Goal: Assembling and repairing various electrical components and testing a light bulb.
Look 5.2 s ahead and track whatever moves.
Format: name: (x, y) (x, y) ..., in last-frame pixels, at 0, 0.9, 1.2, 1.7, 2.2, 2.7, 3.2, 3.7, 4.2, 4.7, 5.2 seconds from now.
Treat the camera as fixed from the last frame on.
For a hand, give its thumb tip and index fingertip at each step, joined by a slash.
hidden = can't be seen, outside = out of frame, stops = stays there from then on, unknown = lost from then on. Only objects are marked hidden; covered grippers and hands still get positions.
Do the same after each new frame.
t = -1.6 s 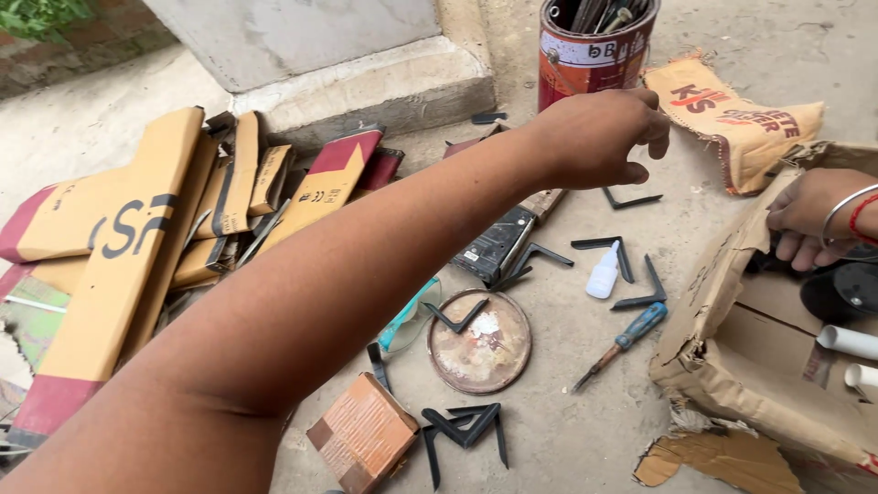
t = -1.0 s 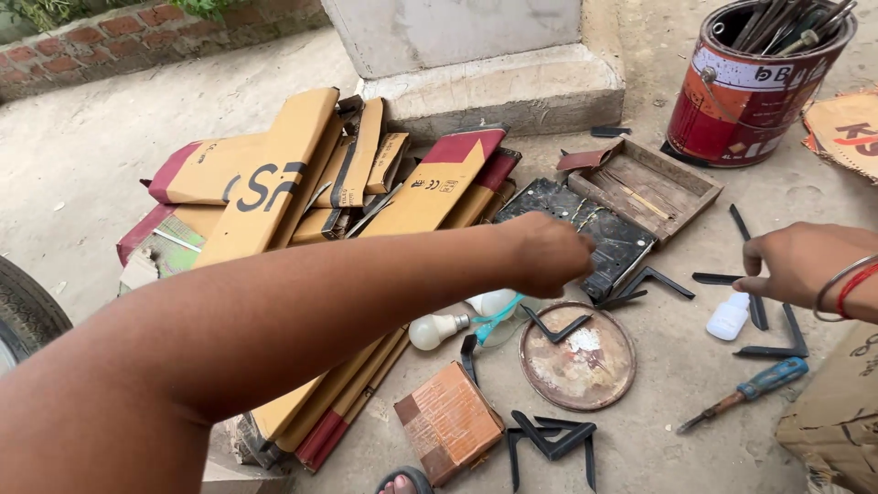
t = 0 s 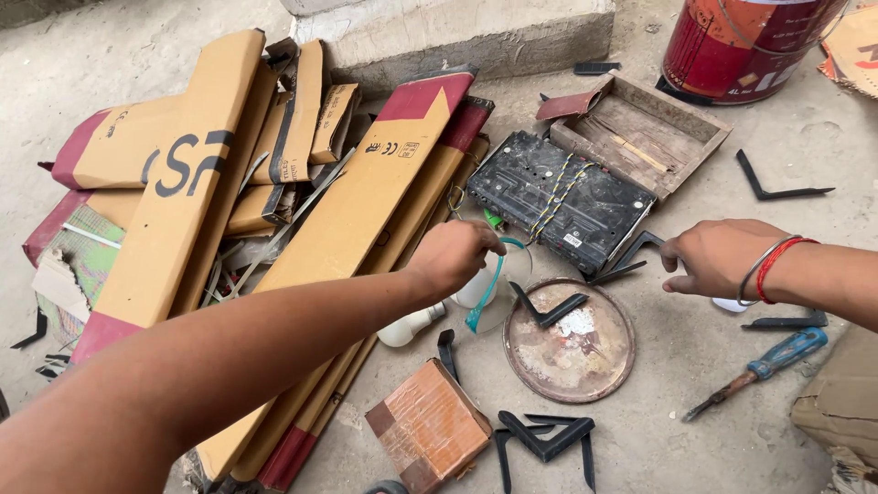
clear safety glasses with teal frame: (491, 281) (609, 203) (634, 174) (627, 169) (641, 185) (653, 181) (691, 179) (695, 192) (716, 189) (729, 194) outside
left hand: (480, 262)/(499, 251) (596, 187)/(593, 186) (614, 239)/(608, 228) (603, 193)/(596, 193) (615, 185)/(613, 186) (610, 168)/(612, 167) (658, 164)/(629, 121) (667, 175)/(660, 113) (673, 188)/(690, 116) (686, 198)/(697, 128) outside
right hand: (667, 289)/(679, 268) (642, 201)/(634, 190) (664, 179)/(650, 171) (702, 169)/(687, 184) (640, 198)/(645, 181) (692, 222)/(690, 150) (712, 228)/(728, 170) (706, 214)/(706, 198) (728, 188)/(730, 192) (740, 206)/(748, 189) outside

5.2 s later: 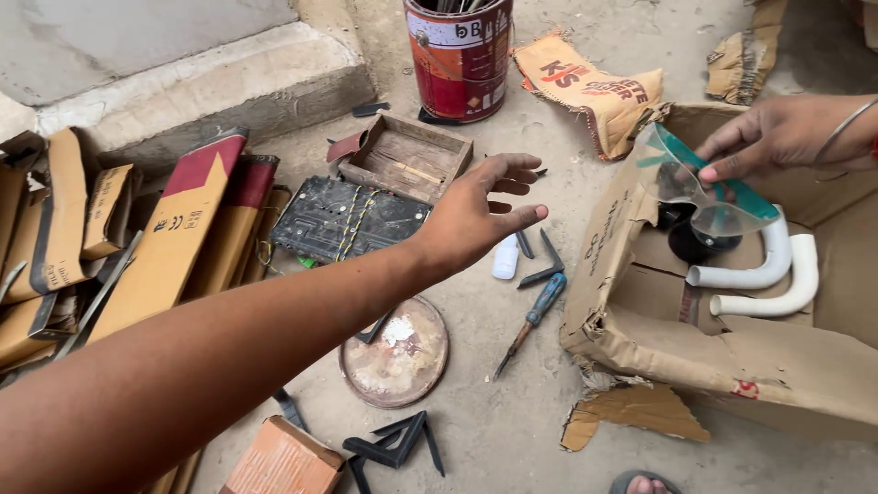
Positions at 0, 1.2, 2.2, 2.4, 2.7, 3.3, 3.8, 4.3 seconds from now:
clear safety glasses with teal frame: (704, 182) (642, 265) hidden hidden hidden hidden hidden hidden
black and silver set-top box with cord and green plug: (354, 222) (354, 222) (354, 222) (354, 222) (345, 227) (344, 218) (375, 232) (382, 205)
large white LED bulb: (295, 338) (295, 338) (295, 338) (295, 338) (295, 338) (284, 365) stops
left hand: (544, 213)/(537, 163) (552, 176)/(540, 150) (293, 283)/(283, 257) (295, 312)/(288, 285) (302, 326)/(296, 297) (299, 372)/(309, 342) (302, 357)/(310, 334) (287, 387)/(306, 342)
right hand: (698, 177)/(697, 178) (644, 243)/(639, 232) (448, 270)/(452, 249) (380, 282)/(378, 244) (367, 286)/(335, 232) (384, 227)/(371, 203) (411, 219)/(398, 196) (411, 206)/(380, 153)

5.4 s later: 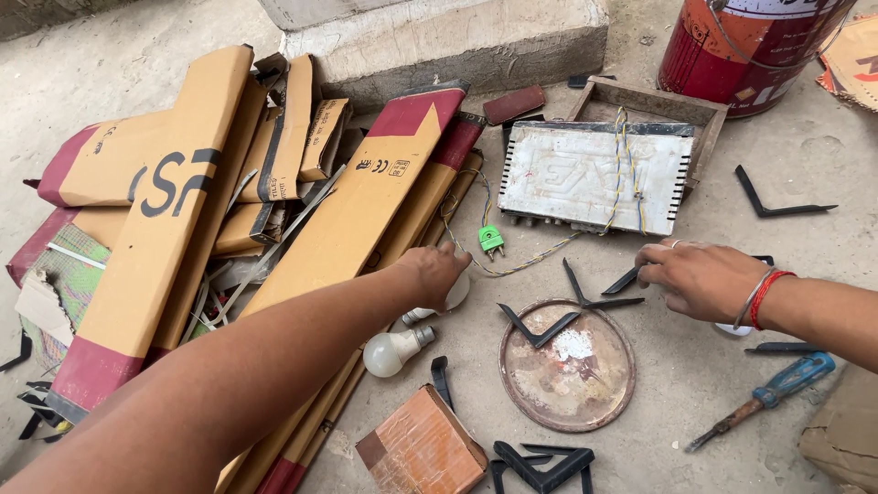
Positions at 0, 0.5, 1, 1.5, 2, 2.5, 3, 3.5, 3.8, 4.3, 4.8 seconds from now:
large white LED bulb: (447, 292) (483, 263) (533, 262) (502, 195) hidden hidden hidden hidden hidden hidden hidden
blue-handled screwdriver: (761, 399) (761, 399) (768, 406) (786, 426) outside hidden hidden hidden hidden hidden hidden
left hand: (443, 317)/(466, 258) (477, 292)/(486, 237) (543, 227)/(526, 231) (502, 180)/(501, 146) unknown
right hand: (669, 298)/(642, 282) (718, 336)/(716, 324) (778, 395)/(763, 380) (772, 410)/(769, 395) outside/(868, 77) outside unknown

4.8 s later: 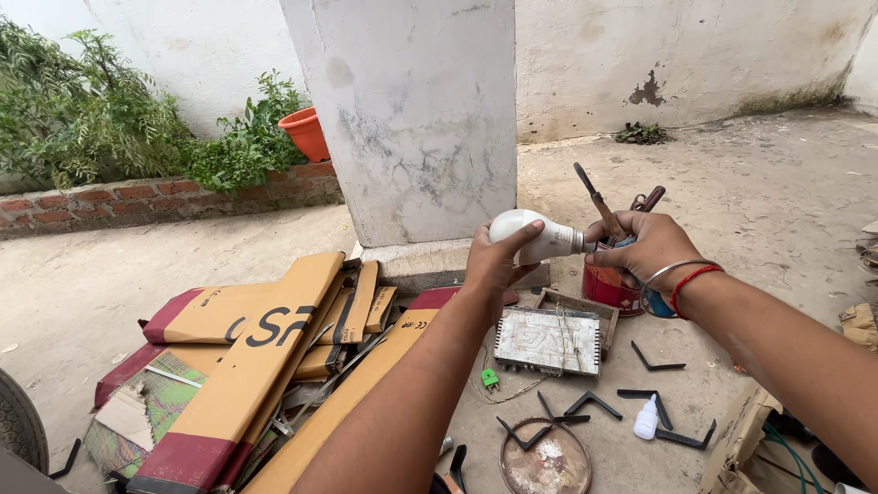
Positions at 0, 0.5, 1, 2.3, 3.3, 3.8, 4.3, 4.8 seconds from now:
large white LED bulb: (534, 237) (545, 234) (549, 233) (499, 232) (512, 241) (522, 247) (553, 296) (549, 315)
blue-handled screwdriver: (620, 239) (646, 235) (653, 237) (576, 237) (602, 209) (602, 327) (578, 488) (578, 488)
left hand: (537, 224)/(509, 224) (555, 249)/(519, 222) (559, 252)/(520, 221) (521, 253)/(487, 214) (533, 266)/(490, 222) (528, 241)/(498, 238) (539, 315)/(529, 284) (521, 303)/(529, 291)
right hand: (589, 264)/(591, 247) (601, 234)/(598, 229) (602, 219)/(604, 242) (573, 272)/(556, 232) (597, 245)/(591, 227) (620, 344)/(615, 339) (621, 471)/(620, 451) (552, 358)/(539, 317)

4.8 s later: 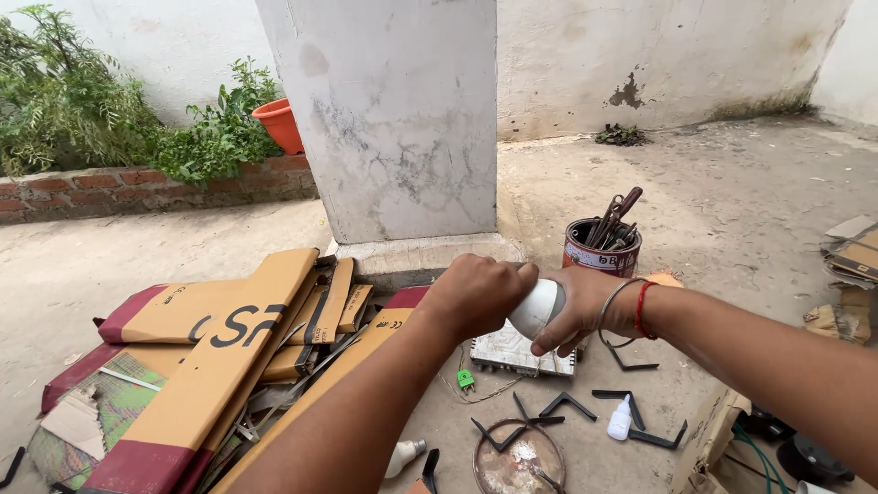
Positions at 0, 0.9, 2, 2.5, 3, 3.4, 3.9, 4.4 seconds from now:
large white LED bulb: (535, 306) (539, 298) (545, 310) (533, 285) (542, 297) stops
left hand: (507, 294)/(515, 282) (497, 301)/(507, 289) (517, 307)/(531, 288) (501, 322)/(499, 306) (519, 288)/(527, 274) (508, 298)/(521, 277) (509, 308)/(527, 287) (516, 294)/(526, 277)
right hand: (539, 349)/(525, 308) (558, 320)/(556, 291) (553, 352)/(542, 316) (563, 304)/(556, 275) (538, 337)/(526, 298) (542, 335)/(541, 292) (568, 317)/(557, 284) (539, 335)/(541, 296)

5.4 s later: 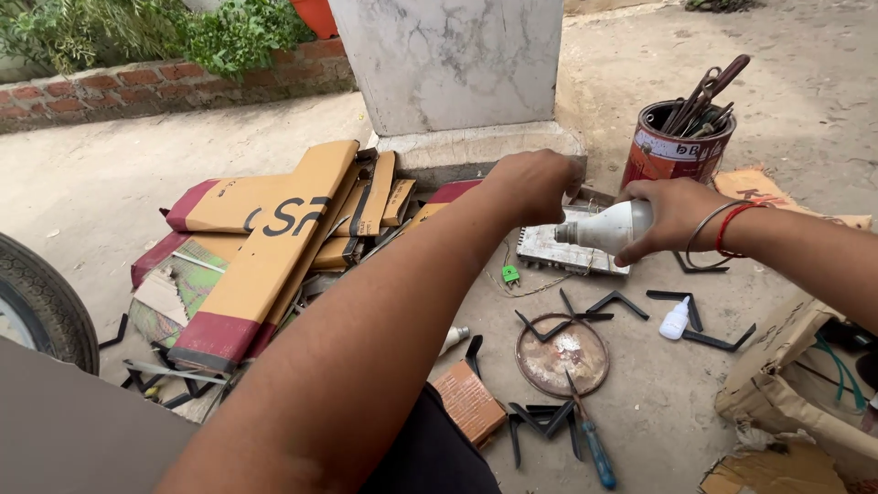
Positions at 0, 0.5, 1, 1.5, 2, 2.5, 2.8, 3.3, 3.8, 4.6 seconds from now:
large white LED bulb: (609, 228) (577, 296) (544, 304) (532, 280) (545, 292) stops
small off-white LED bulb: (453, 339) (453, 339) (437, 333) (527, 207) (619, 228) (615, 177) (614, 160) (626, 189) (639, 173) (636, 180)
left hand: (556, 217)/(568, 196) (446, 317)/(450, 316) (449, 339)/(453, 335) (526, 225)/(519, 218) (580, 239)/(586, 232) (552, 211)/(557, 197) (560, 197)/(570, 181) (580, 244)/(577, 212) (586, 213)/(593, 187) (589, 209)/(607, 181)
right hand: (621, 266)/(625, 213) (595, 323)/(585, 285) (547, 321)/(548, 287) (531, 269)/(523, 254) (621, 281)/(600, 260) (605, 172)/(603, 180) (621, 142)/(617, 149) (624, 246)/(611, 178) (615, 217)/(620, 155) (618, 186)/(629, 159)

